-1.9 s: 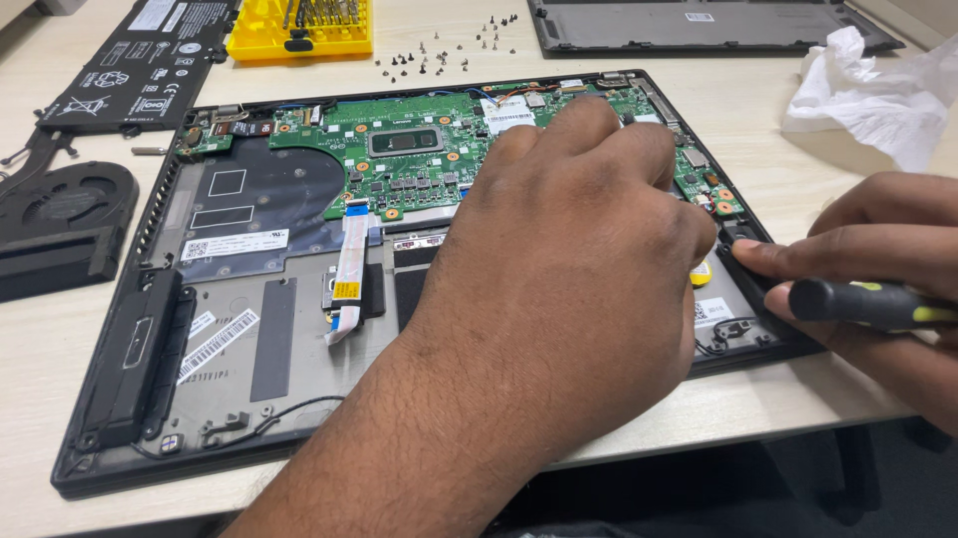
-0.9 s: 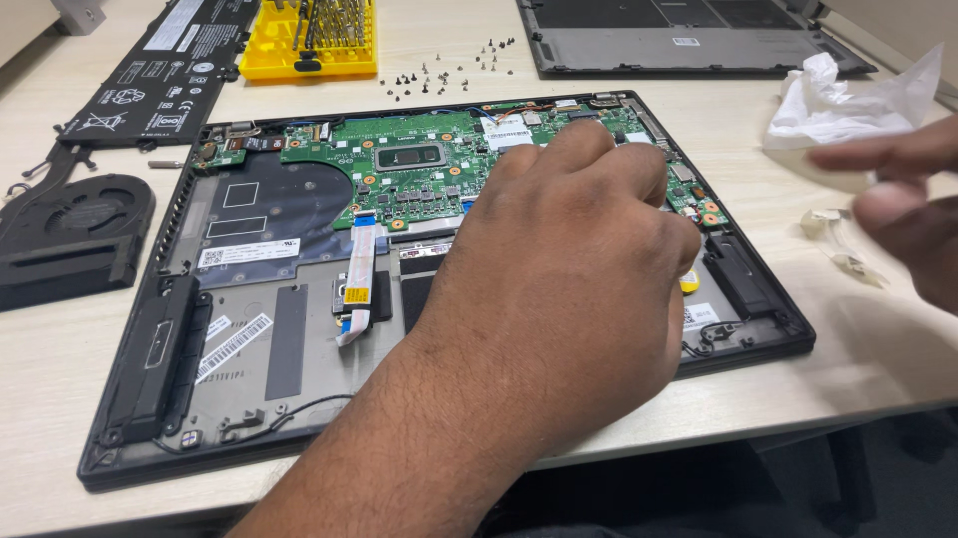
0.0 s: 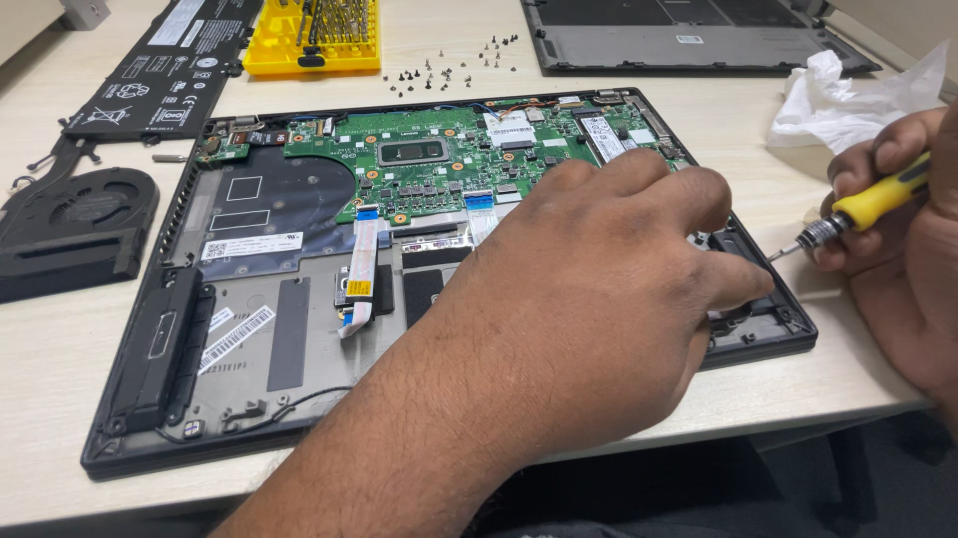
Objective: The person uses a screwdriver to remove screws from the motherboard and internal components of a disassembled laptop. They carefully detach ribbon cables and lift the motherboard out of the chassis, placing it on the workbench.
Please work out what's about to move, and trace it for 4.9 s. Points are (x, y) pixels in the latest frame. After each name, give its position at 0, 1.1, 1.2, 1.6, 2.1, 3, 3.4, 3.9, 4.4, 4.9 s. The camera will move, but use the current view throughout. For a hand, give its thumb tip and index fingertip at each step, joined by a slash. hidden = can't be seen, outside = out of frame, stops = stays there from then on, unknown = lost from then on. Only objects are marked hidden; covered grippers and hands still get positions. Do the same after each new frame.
yellow and grey screwdriver: (877, 202) (864, 194) (853, 198) (864, 198) (848, 202) (859, 196) (849, 202) (877, 201) (852, 203) (861, 214)
right hand: outside/(887, 187) (949, 124)/(872, 176) (945, 121)/(862, 186) (949, 120)/(869, 172) (926, 131)/(853, 164) (940, 125)/(866, 185) (926, 133)/(850, 173) (941, 129)/(866, 182) (928, 134)/(854, 174) (925, 142)/(853, 182)

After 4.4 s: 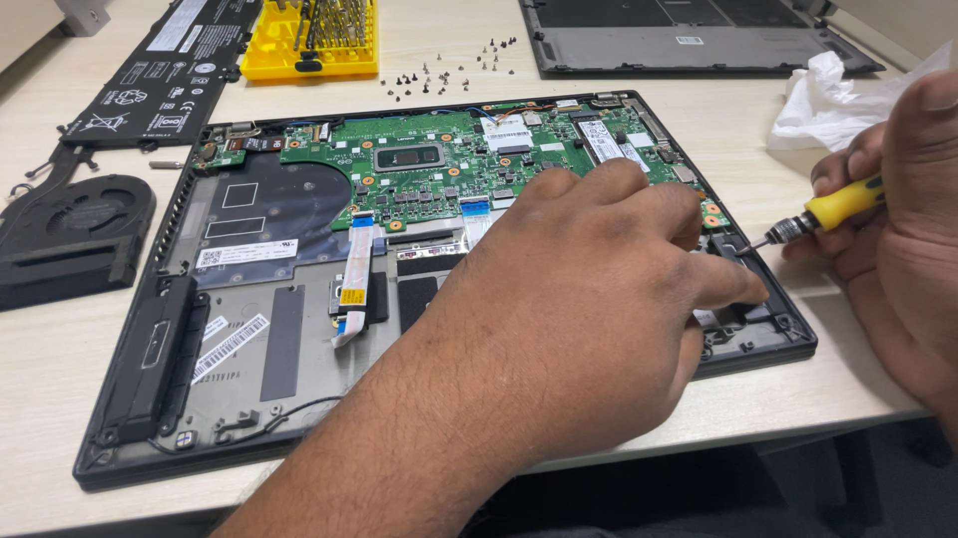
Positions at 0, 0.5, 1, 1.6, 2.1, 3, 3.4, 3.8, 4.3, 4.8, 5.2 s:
yellow and grey screwdriver: (847, 203) (857, 215) (843, 201) (861, 209) (850, 211) (856, 216) (844, 204) (861, 212) (848, 215) (843, 206) (893, 200)
right hand: (922, 134)/(849, 175) (920, 142)/(849, 182) (920, 136)/(845, 170) (935, 126)/(865, 192) (917, 133)/(845, 174) (918, 124)/(852, 195) (915, 126)/(851, 190) (916, 118)/(852, 190) (893, 113)/(844, 194) (900, 105)/(847, 192) (952, 167)/(901, 196)

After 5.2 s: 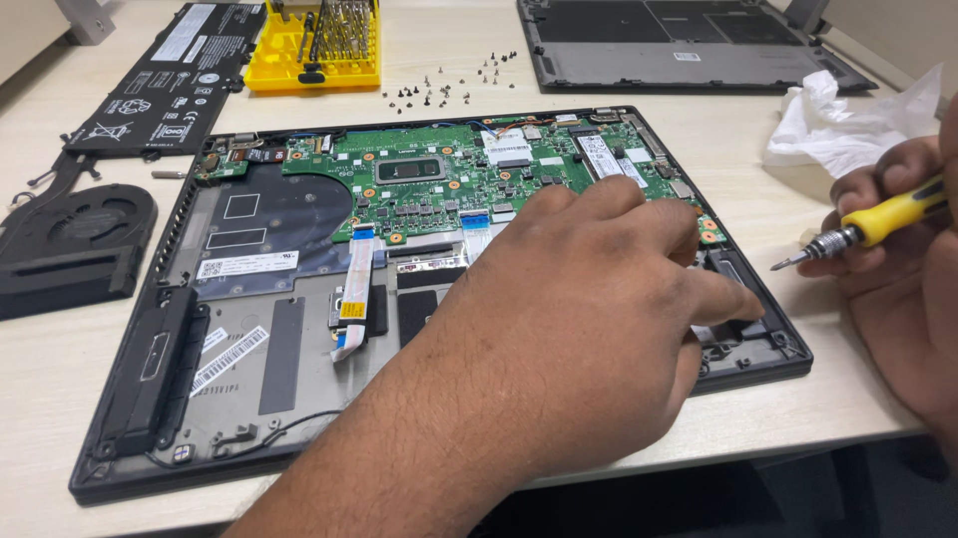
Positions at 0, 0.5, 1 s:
yellow and grey screwdriver: (889, 217) (849, 248) (864, 210)
left hand: (668, 344)/(733, 314) (692, 319)/(650, 318) (728, 244)/(696, 255)
right hand: (947, 185)/(897, 213) (949, 157)/(816, 228) (837, 209)/(798, 204)

